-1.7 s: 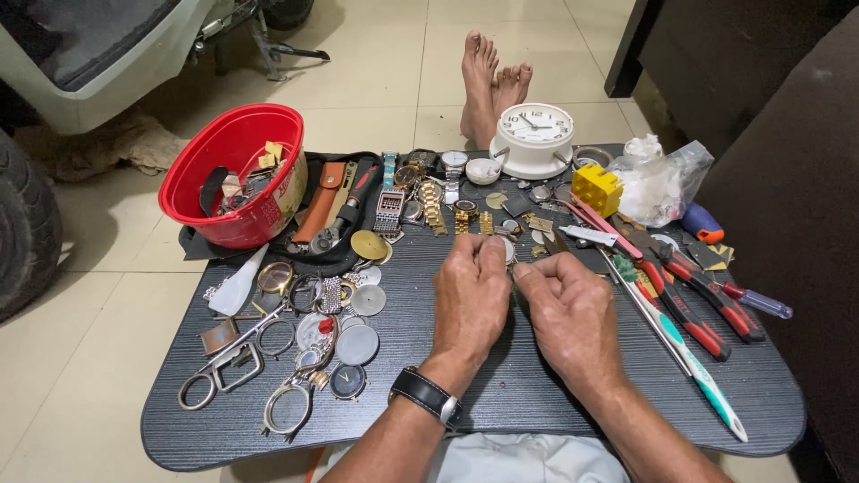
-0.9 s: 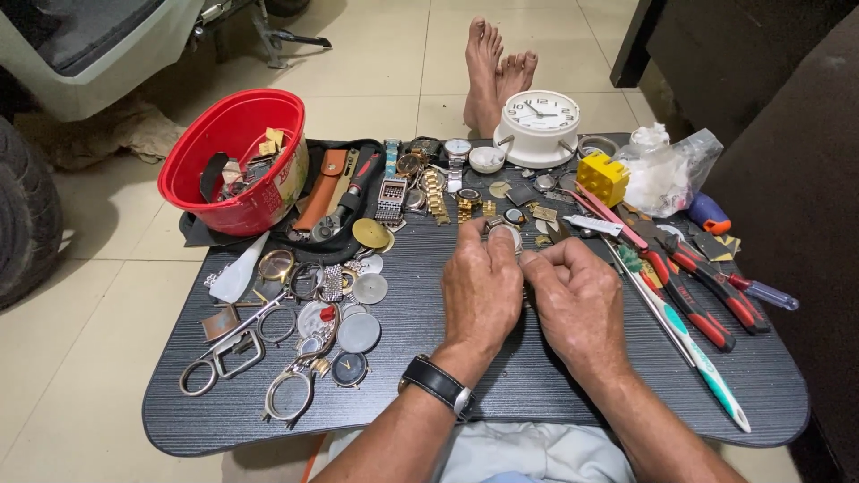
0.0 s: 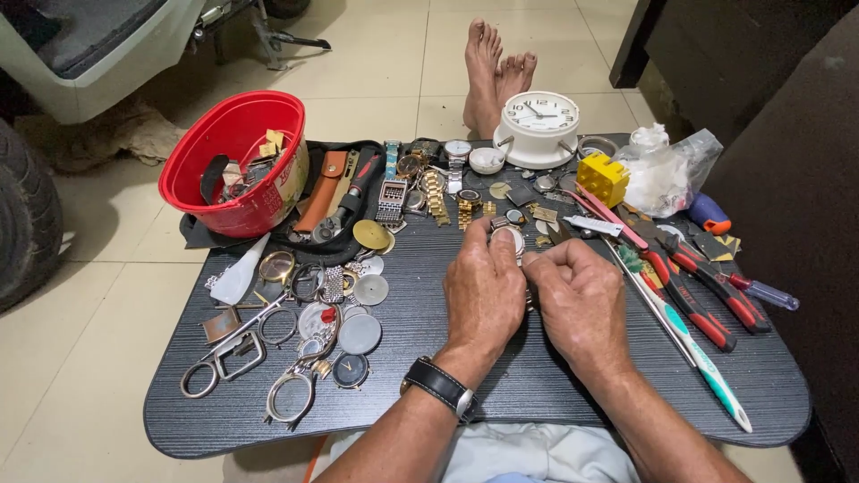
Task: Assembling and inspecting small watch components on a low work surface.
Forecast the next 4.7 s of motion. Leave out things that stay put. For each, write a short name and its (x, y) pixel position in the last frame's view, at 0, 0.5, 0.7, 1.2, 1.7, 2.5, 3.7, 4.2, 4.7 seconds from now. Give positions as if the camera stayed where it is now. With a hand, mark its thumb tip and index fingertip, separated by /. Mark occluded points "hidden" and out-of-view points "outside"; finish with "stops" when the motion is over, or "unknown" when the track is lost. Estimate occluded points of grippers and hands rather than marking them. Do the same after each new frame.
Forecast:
left hand: (497, 234)/(490, 221) (497, 233)/(496, 222) (502, 238)/(500, 223) (496, 229)/(496, 219) (495, 230)/(492, 223) (502, 233)/(502, 222) (514, 234)/(523, 226) (508, 233)/(511, 225) (505, 227)/(515, 238)
right hand: (530, 263)/(530, 273) (532, 260)/(531, 269) (534, 258)/(532, 267) (532, 260)/(531, 269) (531, 258)/(529, 269) (537, 257)/(534, 266) (541, 253)/(542, 260) stops

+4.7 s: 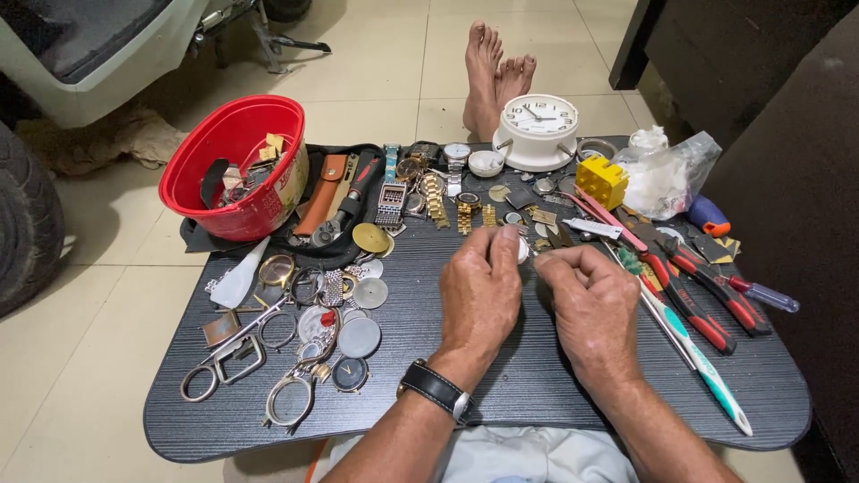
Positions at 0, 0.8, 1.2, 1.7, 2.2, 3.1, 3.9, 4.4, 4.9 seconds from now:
left hand: (502, 231)/(513, 242) (505, 235)/(522, 244) (506, 237)/(520, 245) (506, 237)/(520, 247) (496, 238)/(512, 242) (490, 236)/(493, 235) (495, 238)/(491, 241) (491, 241)/(490, 223) (488, 245)/(475, 228)
right hand: (543, 263)/(538, 260) (546, 264)/(540, 264) (546, 264)/(541, 263) (539, 276)/(535, 275) (534, 269)/(527, 267) (528, 273)/(525, 279) stops

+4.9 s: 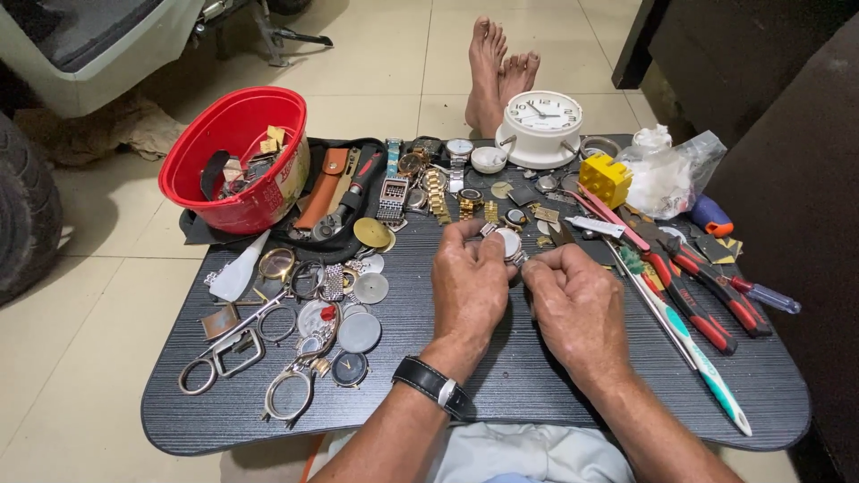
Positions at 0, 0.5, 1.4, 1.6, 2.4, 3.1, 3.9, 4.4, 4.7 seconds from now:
silver metal-band wristwatch: (506, 244) (509, 247) (510, 254) (495, 248) (509, 258) (492, 259) (465, 245) (465, 238) (471, 241)
left hand: (492, 239)/(479, 223) (495, 241)/(499, 213) (502, 254)/(502, 215) (496, 249)/(490, 217) (512, 254)/(498, 246) (478, 258)/(474, 267) (439, 231)/(442, 243) (443, 231)/(442, 231) (473, 248)/(462, 236)
right hand: (531, 270)/(526, 275) (534, 271)/(530, 276) (532, 269)/(530, 281) (526, 272)/(525, 284) (539, 254)/(537, 262) (550, 254)/(544, 242) (522, 277)/(513, 259) (516, 269)/(506, 256) (535, 256)/(521, 239)

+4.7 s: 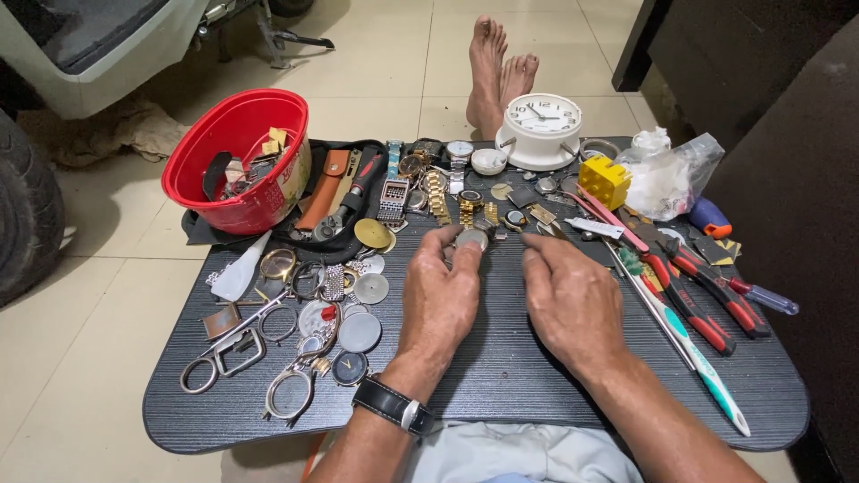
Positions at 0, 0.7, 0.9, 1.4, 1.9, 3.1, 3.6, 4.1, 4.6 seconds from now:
silver metal-band wristwatch: (471, 241) (484, 252) (485, 251) (485, 251) (485, 252) (501, 246) stops
black-handled cutting pliers: (564, 235) (576, 267) (574, 269) (655, 248) (625, 265) stops
dark sandpaper piece: hidden hidden hidden (582, 273) (555, 273) (558, 236) stops
left hand: (473, 248)/(461, 236) (487, 255)/(475, 237) (490, 255)/(476, 239) (489, 257)/(476, 236) (487, 260)/(473, 238) (496, 243)/(493, 243) (491, 240)/(492, 236) stops
right hand: (534, 256)/(521, 240) (562, 288)/(606, 250) (564, 289)/(599, 252) (648, 260)/(670, 237) (553, 291)/(566, 261) (522, 274)/(531, 256) (518, 274)/(524, 271) (524, 264)/(524, 271) (529, 266)/(526, 272)

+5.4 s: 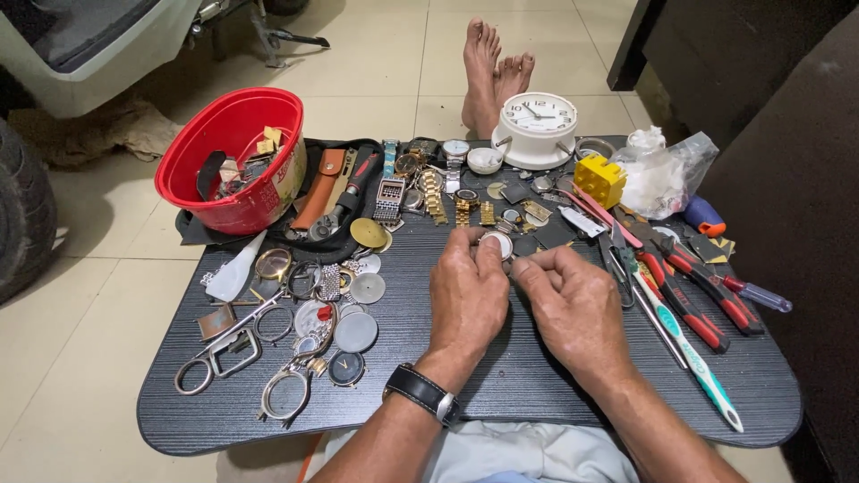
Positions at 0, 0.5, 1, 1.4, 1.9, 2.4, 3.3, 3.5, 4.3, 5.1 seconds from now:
left hand: (481, 241)/(483, 234) (488, 243)/(492, 237) (491, 244)/(500, 240) (486, 242)/(495, 238) (493, 244)/(503, 239) (488, 246)/(501, 241) (495, 246)/(493, 239) stops

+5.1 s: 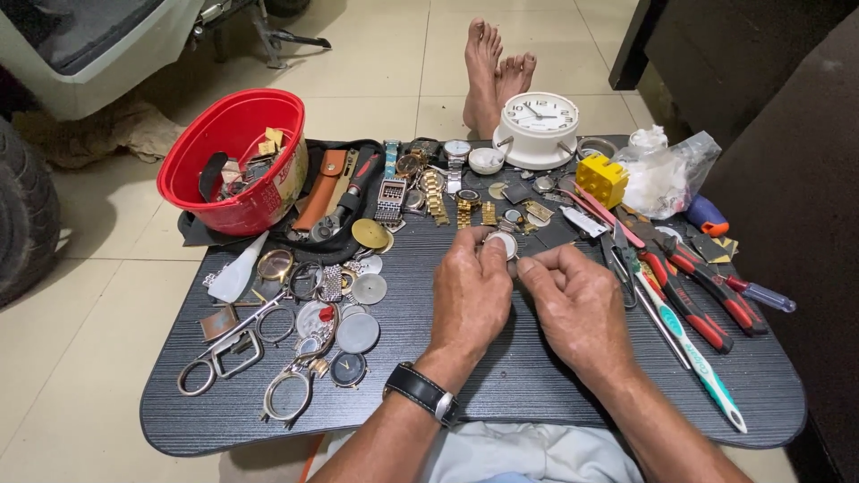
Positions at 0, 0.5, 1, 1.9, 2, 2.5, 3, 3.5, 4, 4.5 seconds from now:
left hand: (488, 244)/(495, 235) (485, 242)/(496, 236) (493, 245)/(505, 237) (492, 244)/(507, 235) (497, 246)/(512, 238) (493, 243)/(509, 236) (495, 243)/(493, 241) (498, 239)/(503, 249) stops

